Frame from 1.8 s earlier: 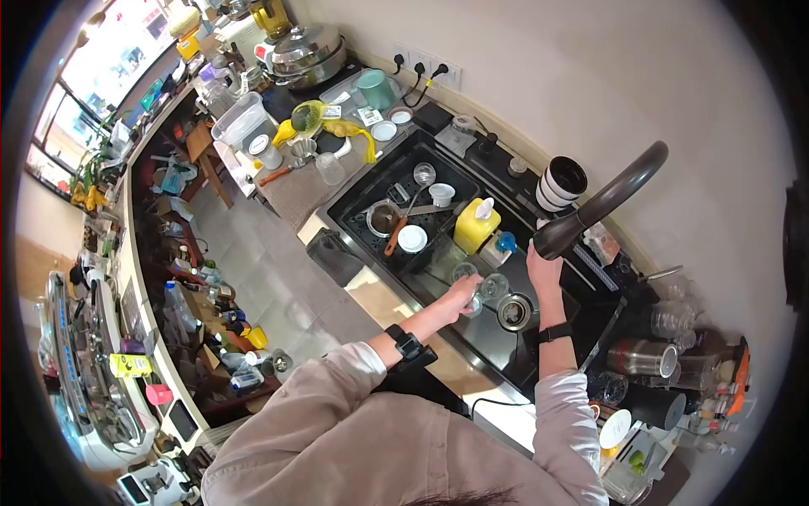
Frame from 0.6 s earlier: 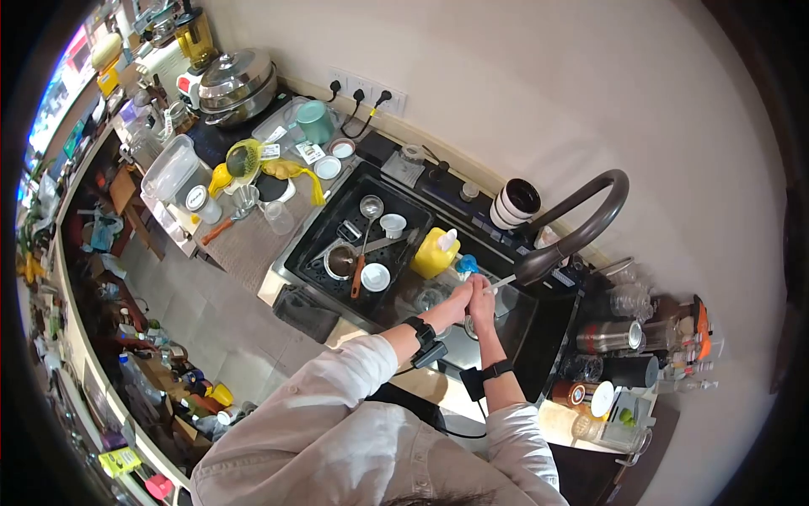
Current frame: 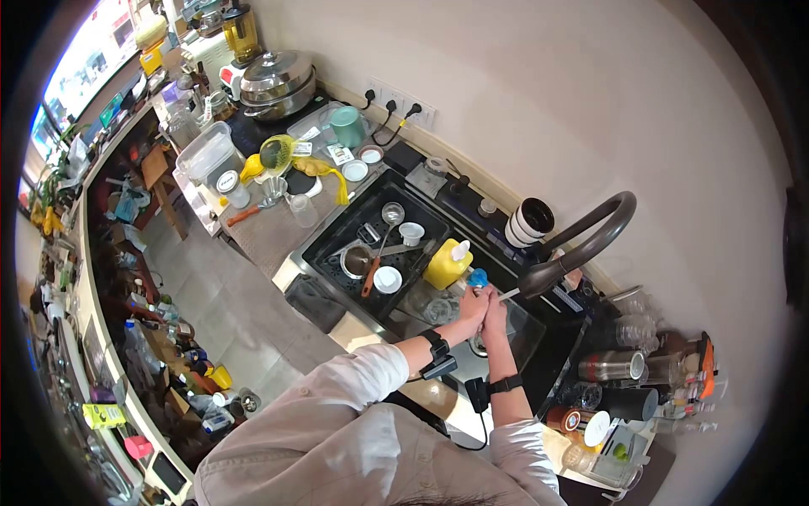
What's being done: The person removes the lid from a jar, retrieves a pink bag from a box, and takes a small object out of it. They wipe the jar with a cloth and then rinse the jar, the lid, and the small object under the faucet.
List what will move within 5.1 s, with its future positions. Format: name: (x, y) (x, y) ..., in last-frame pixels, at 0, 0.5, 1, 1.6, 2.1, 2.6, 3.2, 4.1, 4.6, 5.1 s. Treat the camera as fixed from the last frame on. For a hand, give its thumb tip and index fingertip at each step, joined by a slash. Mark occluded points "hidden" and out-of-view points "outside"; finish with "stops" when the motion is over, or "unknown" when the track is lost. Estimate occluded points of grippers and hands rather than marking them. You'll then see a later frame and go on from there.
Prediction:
left hand: (485, 285)/(481, 290) (490, 286)/(500, 296) (487, 302)/(484, 294) (481, 282)/(490, 294) (483, 294)/(487, 299) (459, 292)/(462, 298) (484, 284)/(491, 302) (485, 304)/(477, 300) (485, 297)/(484, 306) (481, 297)/(486, 300)
right hand: (493, 288)/(481, 291) (491, 307)/(488, 307) (483, 315)/(492, 305) (485, 298)/(482, 288) (491, 297)/(493, 295) (465, 307)/(472, 295) (478, 318)/(483, 311) (476, 322)/(480, 315) (480, 314)/(488, 315) (474, 307)/(492, 300)

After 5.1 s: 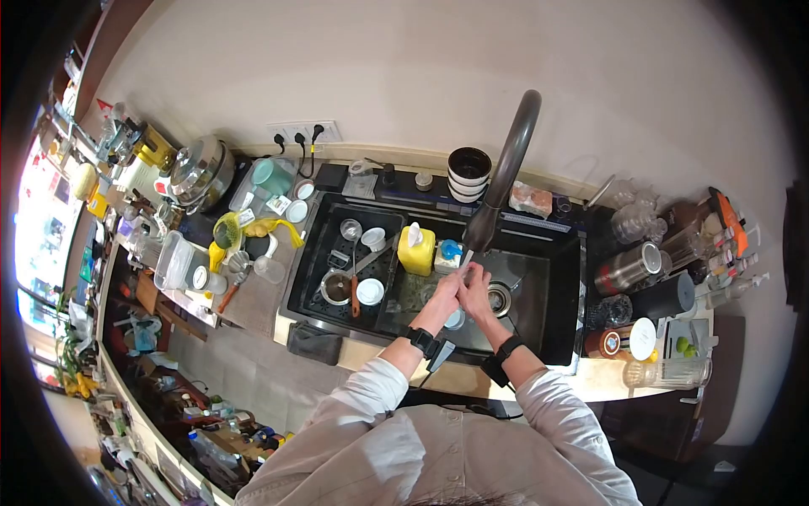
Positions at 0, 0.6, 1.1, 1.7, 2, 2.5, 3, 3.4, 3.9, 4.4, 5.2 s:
small white cup: hidden hidden hidden (466, 291) (466, 283) (407, 288) (343, 293) (316, 297) stops
clear glass jar: hidden hidden hidden hidden hidden hidden (469, 289) (448, 302) (464, 301) (462, 293) (475, 297)
left hand: (460, 266)/(468, 266) (449, 256)/(463, 264) (473, 262)/(481, 268) (459, 276)/(462, 276) (462, 275)/(461, 271) (437, 290)/(436, 276) (339, 293)/(338, 284) (316, 294)/(309, 286) (476, 279)/(481, 286) (468, 272)/(458, 265) (488, 269)/(492, 273)
right hand: (455, 278)/(472, 264) (458, 277)/(459, 271) (466, 280)/(466, 277) (461, 299)/(467, 288) (473, 288)/(477, 283) (466, 294)/(467, 293) (466, 298)/(468, 297) (446, 291)/(453, 290) (479, 262)/(476, 283) (453, 264)/(459, 271) (479, 294)/(466, 300)

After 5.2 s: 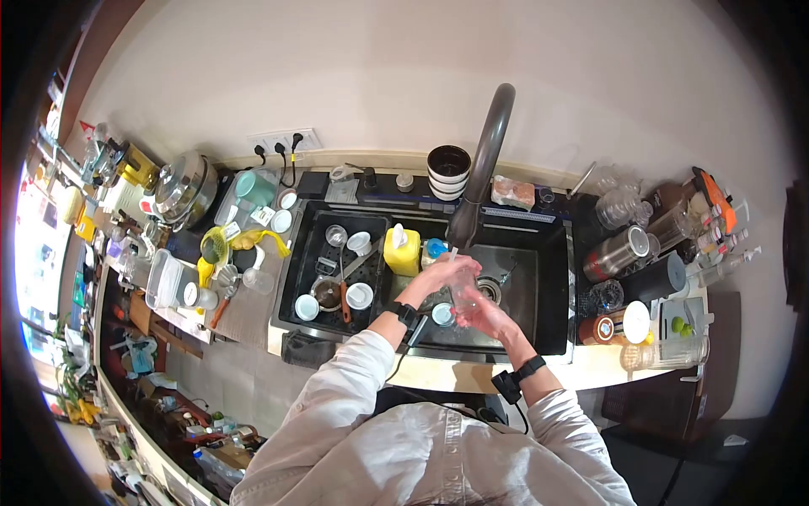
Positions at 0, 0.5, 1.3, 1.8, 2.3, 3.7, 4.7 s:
clear glass jar: (464, 293) (459, 292) (460, 286) (452, 289) (450, 304) (431, 289) (389, 290)
left hand: (474, 265)/(479, 268) (469, 258)/(470, 264) (466, 263)/(462, 265) (466, 262)/(460, 255) (465, 269)/(459, 274) (421, 277)/(433, 275) (410, 277)/(397, 272)
right hand: (467, 290)/(455, 297) (460, 289)/(455, 291) (443, 299)/(464, 285) (454, 281)/(453, 282) (460, 284)/(465, 272) (431, 268)/(434, 278) (456, 328)/(449, 312)

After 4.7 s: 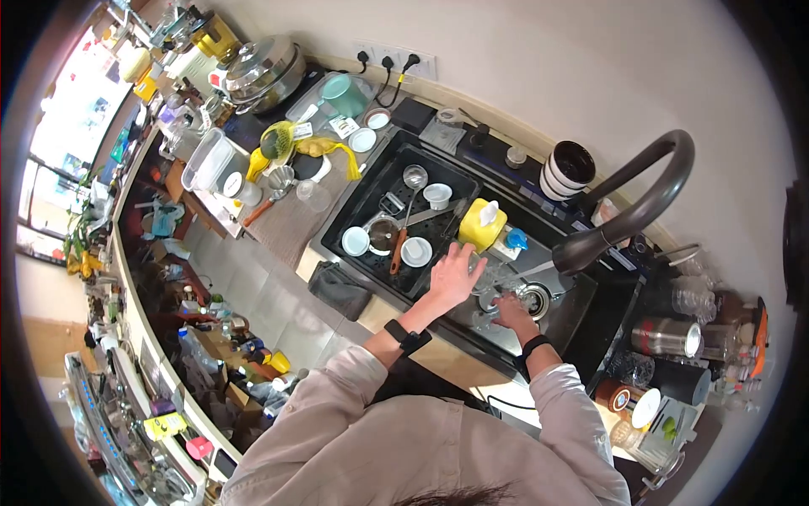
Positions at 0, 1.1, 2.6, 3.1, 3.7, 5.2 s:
clear glass jar: (453, 263) (429, 216) stops
small white cup: (492, 306) (492, 306) hidden hidden hidden (512, 278)
left hand: (483, 262)/(470, 250) (442, 222)/(436, 199) (534, 260)/(529, 259) (522, 253)/(531, 263) (526, 262)/(531, 266) (518, 257)/(523, 262)
right hand: (493, 323)/(494, 305) (502, 266)/(509, 276) (530, 269)/(525, 267) (527, 269)/(522, 265) (529, 274)/(528, 288) (518, 273)/(520, 274)

